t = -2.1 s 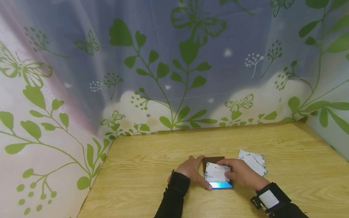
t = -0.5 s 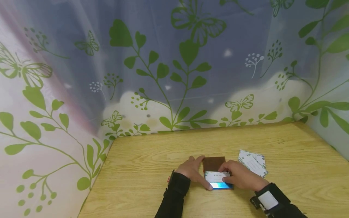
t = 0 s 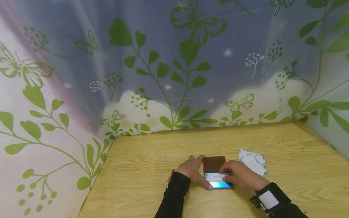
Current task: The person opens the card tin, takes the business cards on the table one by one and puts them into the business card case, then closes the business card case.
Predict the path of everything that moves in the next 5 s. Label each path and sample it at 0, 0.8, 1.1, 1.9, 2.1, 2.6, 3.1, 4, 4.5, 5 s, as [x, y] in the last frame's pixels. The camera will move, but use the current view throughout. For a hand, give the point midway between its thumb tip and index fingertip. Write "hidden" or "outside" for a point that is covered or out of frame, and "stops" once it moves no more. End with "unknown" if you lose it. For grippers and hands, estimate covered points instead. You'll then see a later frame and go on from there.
white business card with leafy border: [253, 163] [244, 158] [246, 160] [247, 158] [244, 156] [237, 157] [230, 156] [220, 167] [219, 172] [218, 173]
right hand: [219, 174] [238, 159] [244, 161] [247, 152] [244, 150] [237, 152] [231, 153] [221, 161] [219, 165] [219, 166]

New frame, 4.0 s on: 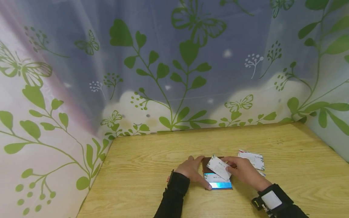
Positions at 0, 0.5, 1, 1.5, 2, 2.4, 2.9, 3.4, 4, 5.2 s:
white business card with leafy border: [220, 168] [218, 172] [218, 174] [218, 175] [217, 175] stops
right hand: [221, 161] [218, 165] [218, 166] [218, 168] [217, 169] [218, 169] [218, 170] [216, 171] [216, 173] [230, 158]

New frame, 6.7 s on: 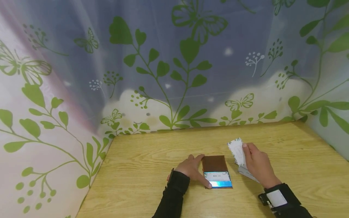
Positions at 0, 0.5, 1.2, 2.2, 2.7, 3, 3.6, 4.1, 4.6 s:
white business card with leafy border: [238, 152] [229, 153] [222, 160] [219, 171] [218, 173] stops
right hand: [240, 145] [231, 150] [225, 157] [222, 167] [221, 168] stops

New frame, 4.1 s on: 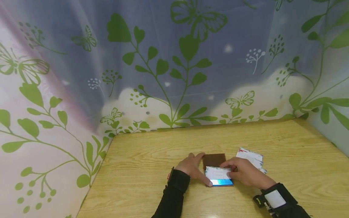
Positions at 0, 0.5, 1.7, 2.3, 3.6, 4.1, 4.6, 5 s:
white business card with leafy border: [250, 157] [250, 157] [250, 157] [250, 157] [243, 157] [245, 155] [243, 155] [239, 154]
right hand: [221, 168] [220, 169] [219, 170] [218, 172] [241, 159] [244, 153] [241, 153] [236, 155]

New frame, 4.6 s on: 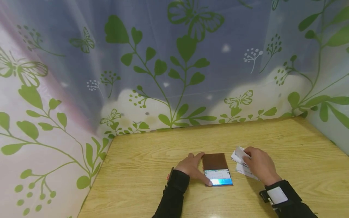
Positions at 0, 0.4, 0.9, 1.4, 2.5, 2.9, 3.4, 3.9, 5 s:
white business card with leafy border: [242, 154] [238, 153] [230, 152] [223, 155] [218, 164] [218, 165] [219, 168] [219, 170] [218, 172]
right hand: [241, 152] [236, 154] [230, 151] [225, 153] [222, 161] [222, 164] [223, 167] stops

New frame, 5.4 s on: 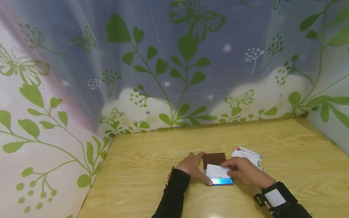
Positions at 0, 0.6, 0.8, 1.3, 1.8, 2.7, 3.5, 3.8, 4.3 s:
white business card with red marks: [246, 156] [246, 156] [246, 156] [246, 156] [246, 156] [240, 155] [238, 155] [238, 155] [236, 149]
right hand: [221, 168] [220, 168] [220, 168] [220, 169] [220, 169] [237, 158] [236, 159] [237, 158] [238, 148]

